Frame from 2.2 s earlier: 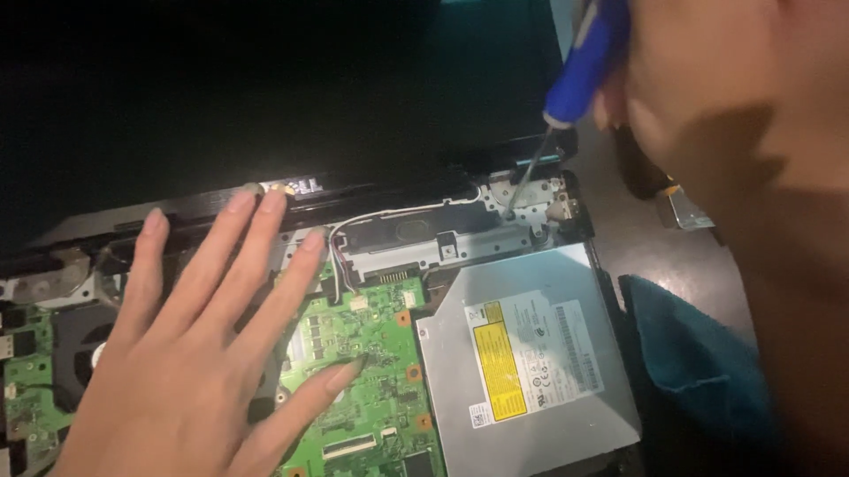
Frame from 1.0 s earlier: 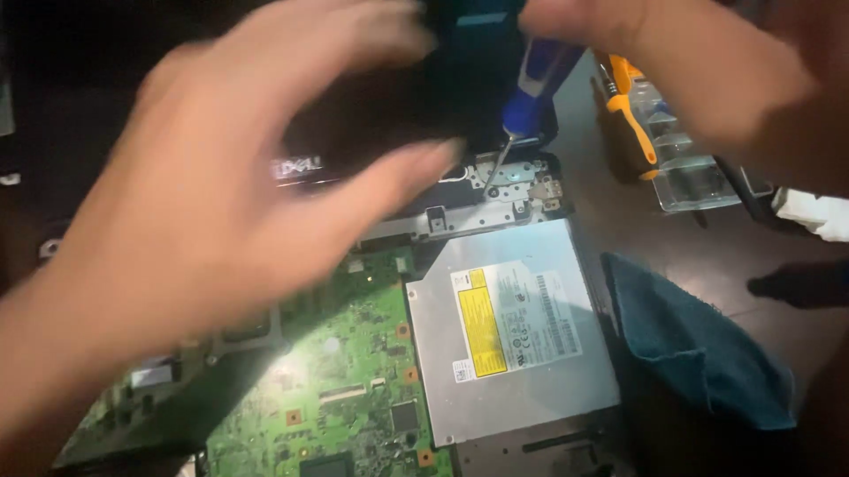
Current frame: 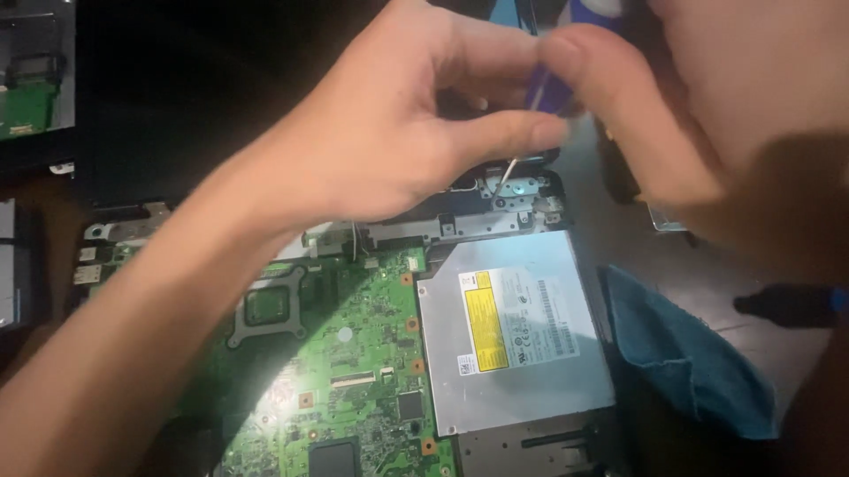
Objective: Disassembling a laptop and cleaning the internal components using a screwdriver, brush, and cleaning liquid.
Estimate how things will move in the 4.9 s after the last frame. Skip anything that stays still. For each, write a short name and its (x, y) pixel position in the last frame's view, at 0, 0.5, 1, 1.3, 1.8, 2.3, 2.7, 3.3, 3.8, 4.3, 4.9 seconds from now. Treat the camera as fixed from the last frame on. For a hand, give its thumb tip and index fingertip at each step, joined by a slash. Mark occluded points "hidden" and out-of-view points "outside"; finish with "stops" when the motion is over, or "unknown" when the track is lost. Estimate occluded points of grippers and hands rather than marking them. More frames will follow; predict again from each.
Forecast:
blue and grey screwdriver: (552, 85) (566, 79) (580, 37) (560, 49) (571, 79) (564, 87) (561, 87) (584, 68) (618, 63) (604, 67) (621, 82)
left hand: (552, 146)/(600, 89) (577, 127)/(555, 73) (564, 106)/(547, 80) (540, 142)/(594, 100) (595, 142)/(537, 117) (574, 128)/(556, 80) (573, 139)/(580, 111) (566, 141)/(575, 99) (573, 140)/(591, 115) (574, 153)/(622, 101) (350, 14)/outside
right hand: (568, 82)/(571, 28) (574, 69)/(576, 43) (605, 118)/(553, 40) (561, 57)/(558, 16) (577, 74)/(568, 25) (552, 57)/(510, 37) (546, 29)/(534, 12) (613, 32)/outside (627, 56)/outside (602, 80)/outside (599, 64)/outside

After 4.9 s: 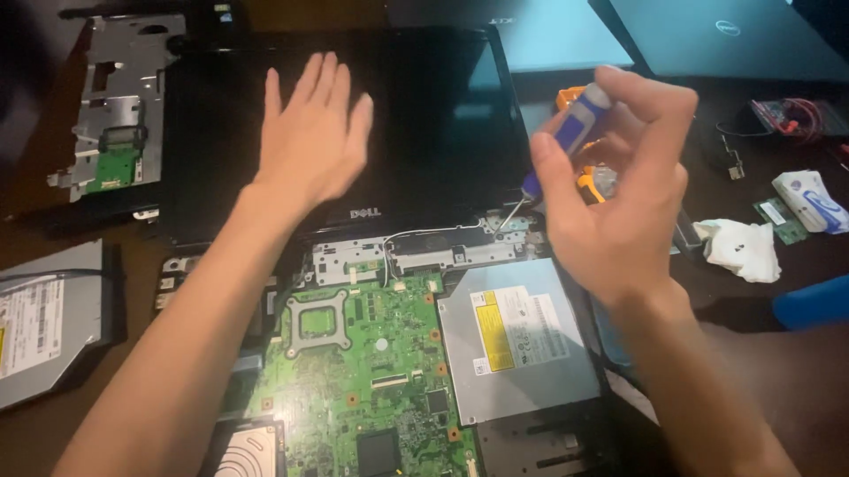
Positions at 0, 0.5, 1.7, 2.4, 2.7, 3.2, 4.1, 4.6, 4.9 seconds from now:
blue and grey screwdriver: (554, 154) (547, 147) (542, 151) (542, 154) (529, 149) (526, 154) (546, 141) (502, 107) (481, 90)
left hand: (363, 107)/(338, 69) (369, 121)/(340, 78) (536, 216)/(516, 191) (535, 206)/(558, 188) (546, 208)/(513, 178) (532, 203)/(544, 179) (529, 198)/(551, 165) (518, 152)/(512, 120) (499, 122)/(489, 97)
right hand: (541, 142)/(610, 82) (539, 144)/(597, 67) (517, 159)/(576, 99) (557, 160)/(582, 88) (534, 156)/(555, 83) (534, 159)/(551, 81) (536, 154)/(572, 88) (544, 209)/(538, 201) (505, 244)/(497, 207)

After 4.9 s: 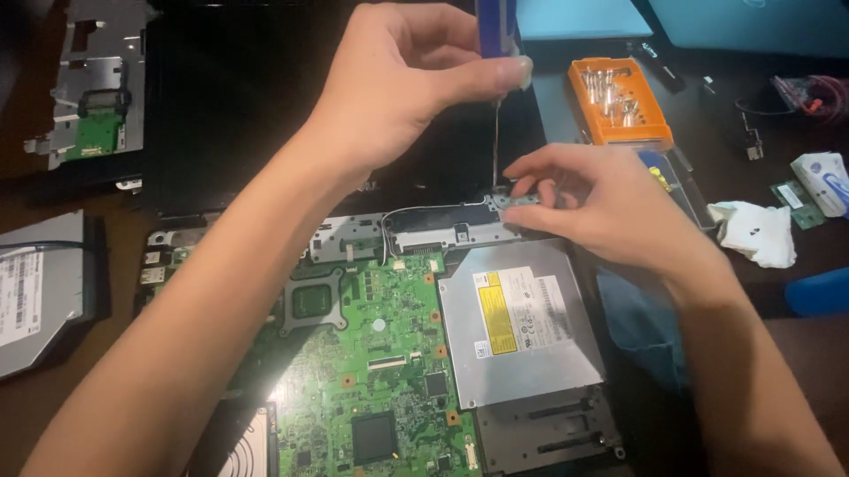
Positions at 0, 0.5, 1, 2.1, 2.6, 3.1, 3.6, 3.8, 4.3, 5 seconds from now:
blue and grey screwdriver: (497, 48) (501, 47) (497, 56) (404, 104) stops
tiny black screw: (504, 209) (498, 240) (508, 274) (512, 294) stops
left hand: (516, 84)/(506, 56) (517, 87)/(512, 48) (511, 95)/(502, 70) (411, 158)/(419, 118) (418, 163)/(414, 121) stops
right hand: (513, 221)/(506, 182) (507, 244)/(504, 244) (523, 271)/(520, 278) (387, 102)/(393, 11) (396, 96)/(404, 9) (397, 83)/(410, 21) (404, 88)/(415, 28) (402, 91)/(412, 37) (395, 92)/(403, 42) (405, 91)/(410, 45)

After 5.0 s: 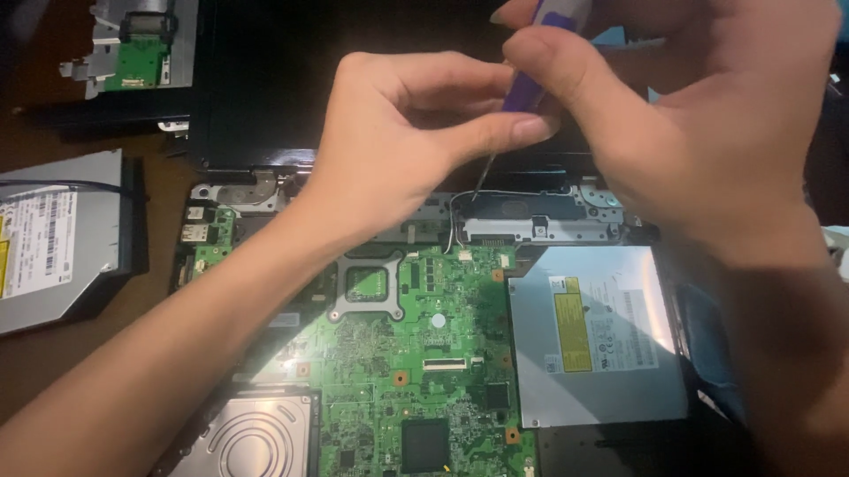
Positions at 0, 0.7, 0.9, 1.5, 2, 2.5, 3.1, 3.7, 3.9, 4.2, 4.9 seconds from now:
blue and grey screwdriver: (529, 77) (543, 88) (572, 83) (555, 65) (565, 64) (540, 71) (537, 60) (568, 78) (537, 57) (528, 63) (537, 67)
tiny black screw: (474, 200) (476, 199) (477, 199) (479, 198) (480, 207) (481, 216) (485, 206) (483, 200) (482, 197) (480, 195) (474, 196)
left hand: (533, 145)/(529, 90) (542, 159)/(559, 94) (546, 154)/(560, 103) (533, 146)/(563, 121) (545, 133)/(529, 111) (549, 139)/(580, 118) (535, 140)/(528, 106) (547, 159)/(536, 99) (546, 135)/(560, 114) (525, 145)/(494, 102) (537, 143)/(507, 93)
right hand: (527, 56)/outside (554, 51)/outside (555, 59)/outside (520, 51)/outside (483, 75)/outside (570, 60)/outside (514, 65)/outside (517, 69)/outside (525, 47)/outside (482, 58)/outside (487, 56)/(524, 2)

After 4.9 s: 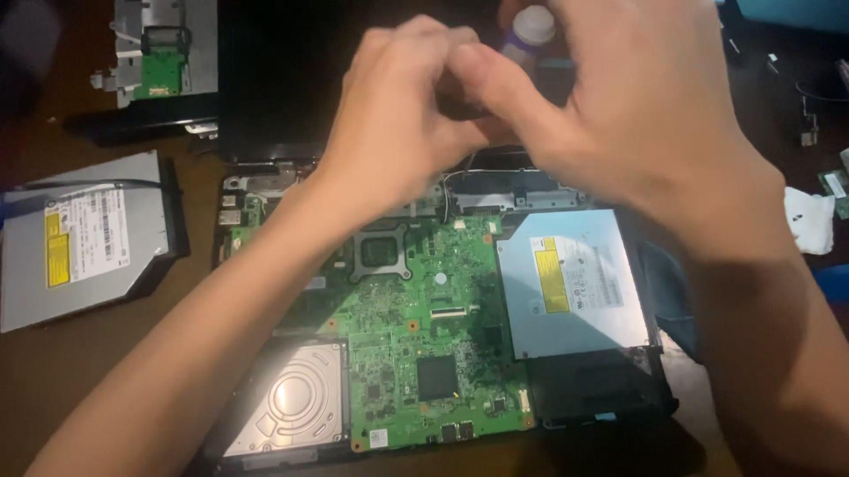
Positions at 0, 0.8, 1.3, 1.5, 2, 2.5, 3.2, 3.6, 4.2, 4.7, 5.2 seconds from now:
blue and grey screwdriver: (512, 66) (503, 91) (502, 77) (489, 68) (501, 76) (464, 67) (500, 47) (468, 55) (233, 143) (163, 151) (149, 147)
tiny black screw: (466, 172) (465, 174) (458, 175) (454, 174) (457, 176) (456, 188) (502, 186) (583, 263) hidden hidden hidden
left hand: (514, 127)/(489, 86) (499, 143)/(516, 136) (496, 123)/(483, 84) (501, 121)/(492, 47) (506, 125)/(520, 97) (497, 115)/(454, 98) (552, 87)/(515, 64) (515, 83)/(483, 78) (265, 145)/(259, 167) (148, 127)/(179, 142) (131, 125)/(163, 139)
right hand: (473, 59)/(500, 17) (527, 57)/(524, 45) (472, 36)/(492, 20) (506, 60)/(506, 28) (521, 55)/(524, 32) (466, 192)/(476, 183) (514, 193)/(539, 194) (598, 266)/(591, 258) (580, 206)/(575, 203) (510, 202)/(514, 168) (527, 197)/(525, 163)

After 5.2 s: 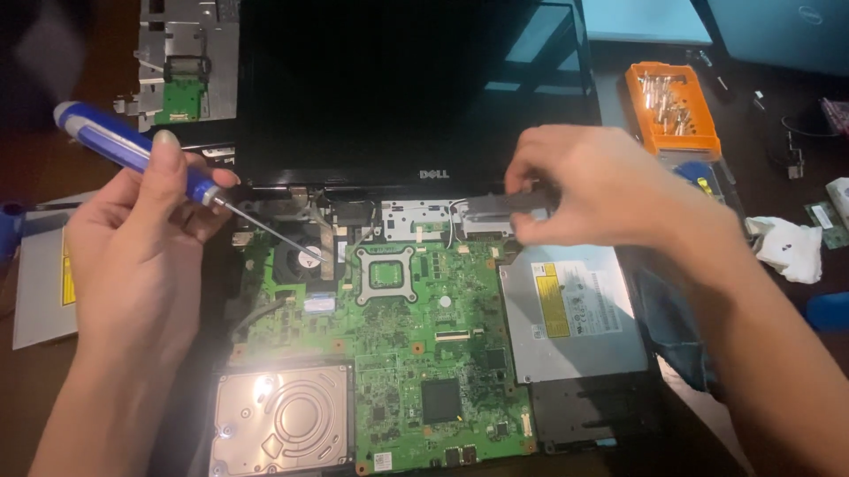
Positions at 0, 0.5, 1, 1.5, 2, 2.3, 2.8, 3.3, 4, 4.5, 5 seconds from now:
blue and grey screwdriver: (175, 172) (173, 173) (181, 174) (170, 195) (255, 227) (423, 219) (451, 221) (422, 275) (415, 302) stops
long black laptop speaker module: (511, 204) (537, 218) (528, 253) (523, 218) (523, 218) (523, 218) (532, 224) (513, 267) (507, 263) stops
blue spray bottle: (830, 309) (830, 309) (830, 309) (830, 309) outside outside (823, 411) (721, 375) (586, 231) (593, 220) (636, 224)
left hand: (161, 153)/(187, 165) (158, 151)/(184, 162) (161, 149)/(194, 162) (139, 160)/(167, 166) (376, 251)/(333, 282) (433, 233)/(435, 187) (466, 232)/(478, 196) (468, 256)/(453, 244) (446, 271)/(443, 247) stops
right hand: (527, 218)/(525, 187) (542, 236)/(535, 210) (545, 263)/(550, 256) (758, 248)/(763, 251) outside outside outside/(807, 286) (735, 350)/(703, 243) (579, 244)/(540, 177) (585, 236)/(559, 172) (613, 240)/(607, 165)

